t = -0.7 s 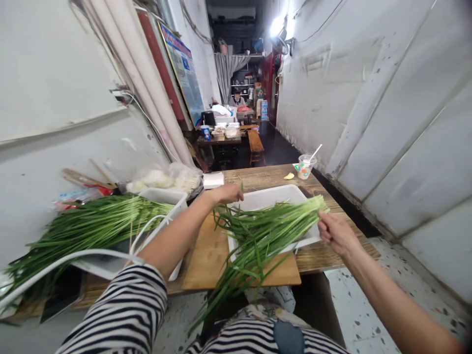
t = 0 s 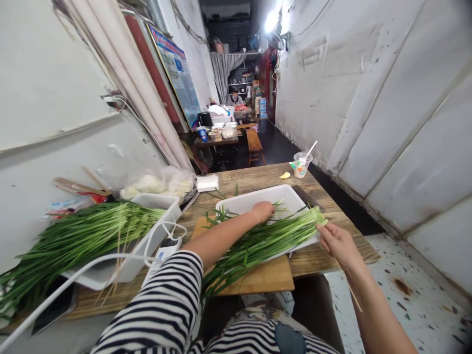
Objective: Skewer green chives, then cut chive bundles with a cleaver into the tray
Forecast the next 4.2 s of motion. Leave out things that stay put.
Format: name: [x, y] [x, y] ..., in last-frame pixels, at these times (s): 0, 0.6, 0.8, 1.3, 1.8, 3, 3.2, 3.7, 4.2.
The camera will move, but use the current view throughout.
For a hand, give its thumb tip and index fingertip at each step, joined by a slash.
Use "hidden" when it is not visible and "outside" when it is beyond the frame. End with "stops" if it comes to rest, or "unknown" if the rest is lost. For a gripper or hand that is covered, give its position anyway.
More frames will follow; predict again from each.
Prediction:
single green chive stalk: [252, 220] [262, 215] [265, 214] [267, 213] [267, 214] hidden hidden hidden hidden
single green chive stalk: hidden hidden hidden hidden hidden hidden [254, 214] [259, 209] [268, 214]
left hand: [272, 216]/[273, 218] [291, 197]/[293, 196] [294, 195]/[297, 194] [296, 194]/[299, 192] [295, 195]/[299, 193] [277, 215]/[279, 216] [281, 202]/[284, 204] [287, 194]/[289, 195] [300, 193]/[302, 193]
right hand: [315, 223]/[319, 236] [310, 214]/[313, 223] [309, 215]/[311, 222] [310, 215]/[312, 223] [310, 216]/[314, 226] [311, 217]/[318, 229] [311, 217]/[318, 229] [311, 217]/[316, 228] [311, 217]/[314, 226]

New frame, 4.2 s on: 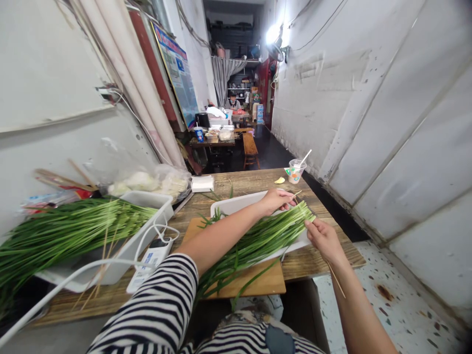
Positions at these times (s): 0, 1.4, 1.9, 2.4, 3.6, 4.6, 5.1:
left hand: [295, 198]/[297, 198] [293, 201]/[295, 199] [293, 201]/[297, 199] [293, 202]/[296, 198] [282, 201]/[286, 199] [296, 201]/[296, 200] [293, 201]/[296, 199]

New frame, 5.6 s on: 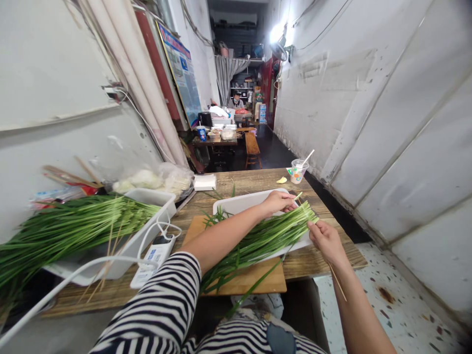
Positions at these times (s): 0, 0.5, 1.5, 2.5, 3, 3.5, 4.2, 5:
left hand: [295, 202]/[298, 199] [295, 202]/[298, 199] [289, 211]/[296, 207] [278, 209]/[279, 210] [289, 200]/[290, 205] [297, 199]/[300, 200] [295, 199]/[296, 203] [293, 200]/[297, 203]

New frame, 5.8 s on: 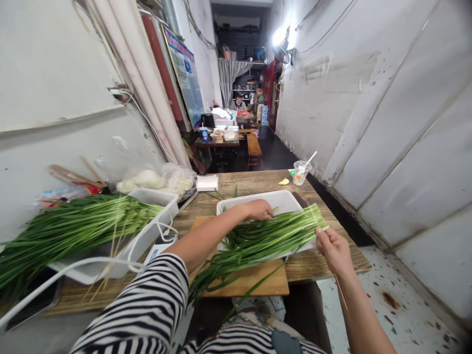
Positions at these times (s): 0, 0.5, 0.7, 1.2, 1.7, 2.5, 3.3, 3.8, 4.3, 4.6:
right hand: [317, 229]/[320, 241] [323, 236]/[329, 251] [320, 232]/[326, 246] [314, 220]/[317, 232] stops

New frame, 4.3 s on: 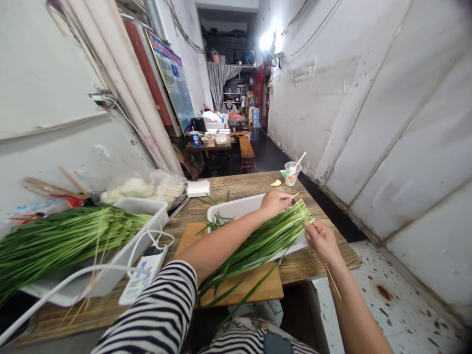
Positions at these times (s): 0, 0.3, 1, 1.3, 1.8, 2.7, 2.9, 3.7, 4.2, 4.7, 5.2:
single green chive stalk: hidden hidden hidden hidden hidden [245, 221] [258, 216] [261, 218] stops
left hand: [291, 201]/[294, 199] [291, 201]/[294, 199] [290, 201]/[295, 202] [290, 201]/[294, 200] [291, 204]/[297, 203] [265, 209]/[265, 206] [280, 202]/[283, 202] [286, 203]/[290, 199] stops

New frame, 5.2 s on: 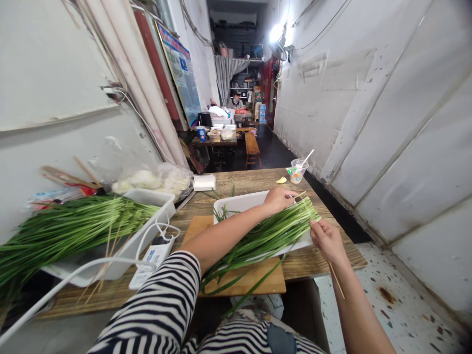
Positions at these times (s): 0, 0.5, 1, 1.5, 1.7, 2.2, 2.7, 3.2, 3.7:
bunch of green chives on a bamboo skewer: [266, 235] [266, 235] [265, 237] [275, 248] [276, 247] [272, 240] [273, 239] [272, 234] [271, 233]
left hand: [292, 201]/[298, 196] [293, 199]/[298, 196] [293, 203]/[300, 201] [256, 223]/[263, 225] [266, 216]/[264, 216] [269, 205]/[273, 204] [274, 212]/[271, 212] [279, 213]/[279, 210] [288, 200]/[289, 201]
right hand: [310, 219]/[315, 232] [310, 220]/[314, 232] [310, 220]/[314, 233] [326, 259]/[326, 266] [325, 257]/[325, 266] [323, 243]/[328, 259] [324, 241]/[328, 257] [319, 230]/[323, 243] [318, 228]/[321, 240]

